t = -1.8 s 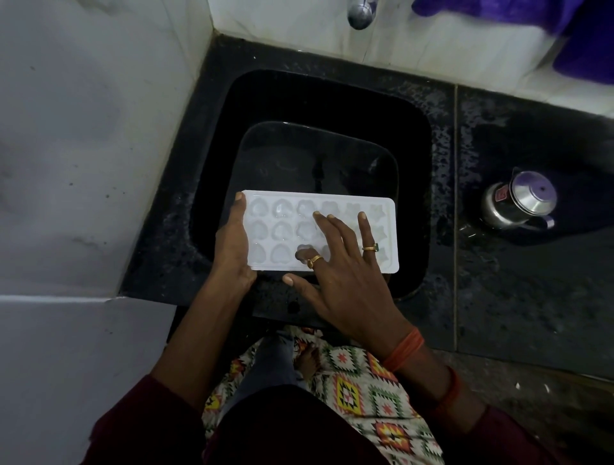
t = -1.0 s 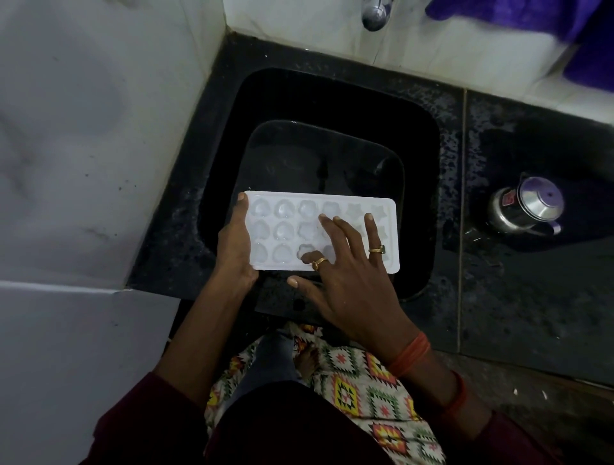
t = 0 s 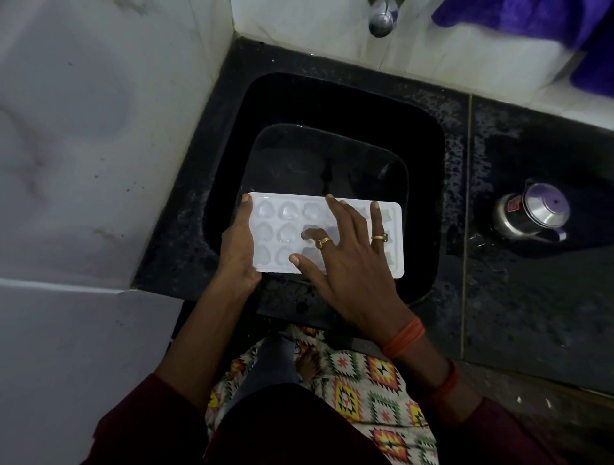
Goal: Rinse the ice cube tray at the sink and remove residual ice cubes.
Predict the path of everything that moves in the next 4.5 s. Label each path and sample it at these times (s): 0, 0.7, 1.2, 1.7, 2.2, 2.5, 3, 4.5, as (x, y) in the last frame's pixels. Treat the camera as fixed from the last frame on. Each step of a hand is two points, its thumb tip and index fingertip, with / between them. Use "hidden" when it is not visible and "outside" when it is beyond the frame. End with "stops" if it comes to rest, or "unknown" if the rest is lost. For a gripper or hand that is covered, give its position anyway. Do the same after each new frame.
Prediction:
white plastic ice cube tray: (326, 235) (331, 235) (332, 233) (338, 235) (341, 237) (338, 234) (336, 232) (342, 235)
left hand: (248, 195)/(272, 208) (254, 194)/(277, 207) (257, 194)/(281, 208) (265, 195)/(287, 211) (266, 196)/(288, 211) (265, 191)/(285, 208) (262, 190)/(284, 206) (267, 192)/(287, 209)
right hand: (294, 250)/(309, 233) (303, 243)/(316, 230) (310, 246)/(325, 230) (313, 246)/(324, 231) (314, 230)/(326, 212) (313, 221)/(325, 208) (317, 218)/(332, 205) (318, 226)/(331, 212)

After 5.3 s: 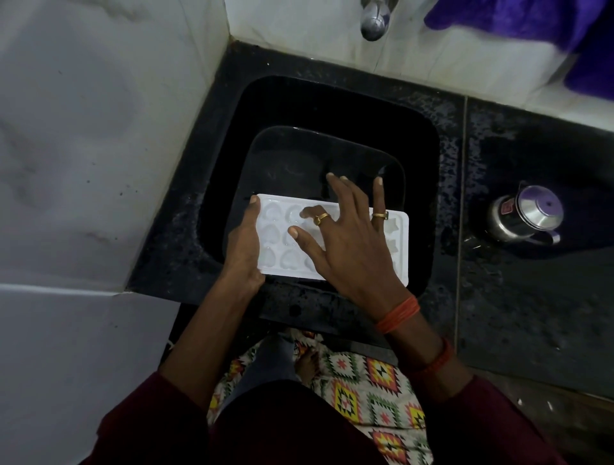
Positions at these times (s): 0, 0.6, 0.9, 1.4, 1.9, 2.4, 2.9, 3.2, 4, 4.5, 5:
left hand: (257, 197)/(279, 212) (264, 195)/(283, 212) (268, 195)/(287, 212) (267, 200)/(289, 217) (266, 196)/(285, 215) (265, 197)/(285, 214) (268, 197)/(287, 214) (269, 201)/(286, 214) (262, 198)/(282, 213) stops
right hand: (295, 223)/(309, 212) (289, 229)/(303, 217) (287, 227)/(305, 218) (284, 225)/(305, 219) (290, 218)/(305, 214) (295, 222)/(313, 217) (297, 227)/(315, 215) (293, 241)/(314, 229) (275, 255)/(302, 240) (283, 255)/(303, 240) (282, 261)/(306, 242)

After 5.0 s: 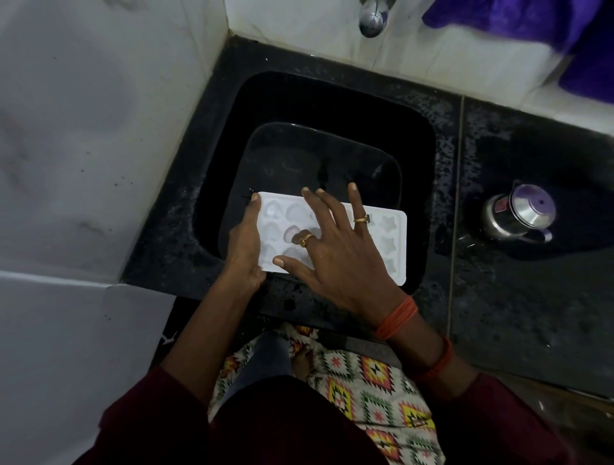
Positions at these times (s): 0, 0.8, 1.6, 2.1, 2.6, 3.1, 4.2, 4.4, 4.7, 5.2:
left hand: (256, 196)/(276, 212) (257, 202)/(278, 215) (262, 189)/(277, 206) (263, 191)/(278, 208) (267, 196)/(289, 212) (268, 197)/(285, 210) (262, 196)/(283, 214) (261, 197)/(281, 215) (271, 206)/(286, 217) (268, 196)/(287, 216)
right hand: (277, 254)/(301, 237) (287, 260)/(298, 230) (278, 252)/(298, 224) (285, 257)/(297, 232) (292, 289)/(305, 255) (297, 279)/(301, 245) (282, 283)/(301, 254) (276, 283)/(298, 255) (276, 269)/(294, 245) (267, 285)/(279, 251)

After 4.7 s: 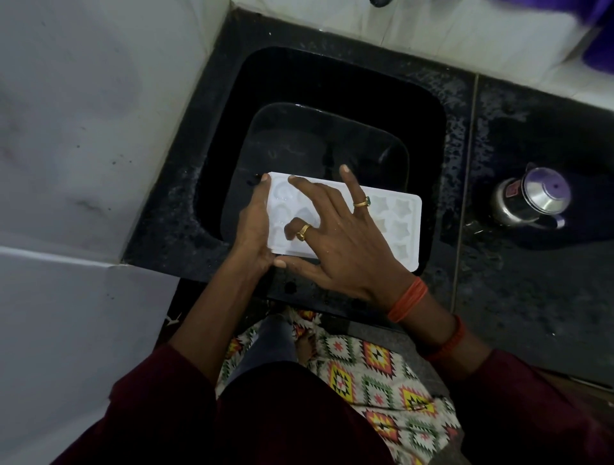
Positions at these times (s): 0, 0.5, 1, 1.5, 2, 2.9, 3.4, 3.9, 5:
left hand: (272, 187)/(288, 199) (269, 177)/(289, 198) (275, 172)/(288, 199) (269, 171)/(281, 197) (268, 182)/(291, 198) (266, 172)/(290, 185) (264, 167)/(287, 180) (270, 166)/(295, 185) (274, 163)/(296, 181)
right hand: (276, 250)/(295, 227) (266, 267)/(279, 233) (272, 255)/(285, 231) (261, 258)/(275, 230) (270, 225)/(291, 208) (268, 214)/(283, 202) (263, 219)/(281, 200) (277, 187)/(288, 176) (281, 191)/(290, 170)

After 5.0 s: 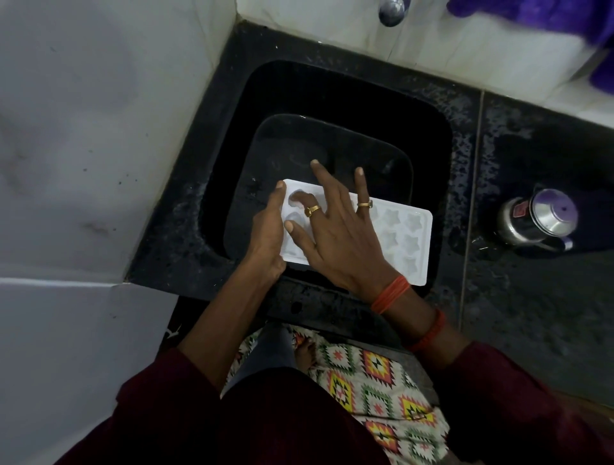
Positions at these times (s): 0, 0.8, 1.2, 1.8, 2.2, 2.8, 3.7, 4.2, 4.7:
white plastic ice cube tray: (356, 233) (354, 208) (338, 190) (347, 179) (346, 179) (344, 194) (352, 170) (345, 183) (340, 186)
left hand: (283, 183)/(304, 199) (277, 161)/(299, 180) (263, 149)/(291, 163) (272, 142)/(305, 153) (274, 141)/(301, 152) (292, 180)/(306, 185) (296, 163)/(317, 175) (293, 165)/(309, 182) (289, 162)/(307, 186)
right hand: (292, 215)/(299, 192) (312, 210)/(335, 172) (343, 200)/(367, 167) (313, 220)/(330, 175) (428, 182)/(446, 160) (398, 197)/(389, 188) (418, 177)/(401, 179) (402, 195)/(388, 197) (398, 195)/(380, 201)

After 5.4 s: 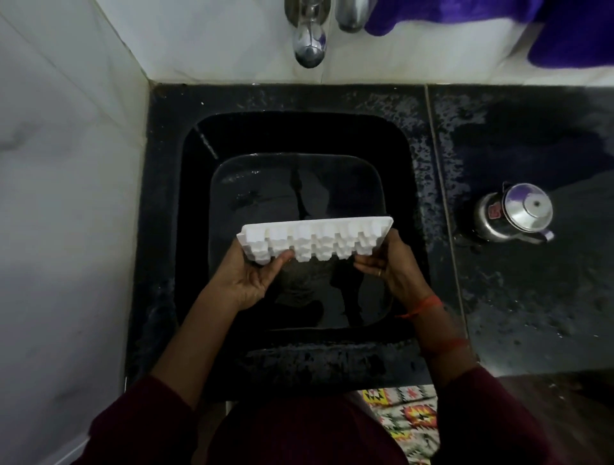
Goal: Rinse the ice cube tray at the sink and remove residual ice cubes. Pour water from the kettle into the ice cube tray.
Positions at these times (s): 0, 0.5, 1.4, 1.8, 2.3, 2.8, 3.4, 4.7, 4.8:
white plastic ice cube tray: (316, 239) (363, 266) (548, 307) (549, 296) (558, 300) stops
small steel kettle with lid: (514, 213) (514, 213) (514, 213) (514, 213) (514, 213) (516, 214) (554, 216) outside outside
left hand: (257, 225)/(284, 241) (286, 246)/(308, 259) (459, 288)/(455, 282) (458, 281)/(455, 277) (459, 279)/(459, 278) (458, 286)/(462, 285) (457, 292)/(460, 293) (457, 294)/(455, 289) (456, 294)/(455, 289)
right hand: (384, 230)/(362, 239) (429, 251)/(415, 248) (595, 289)/(587, 283) (590, 279)/(585, 270) (559, 229)/(534, 247) (551, 231)/(542, 244) (607, 239)/(579, 249) outside outside

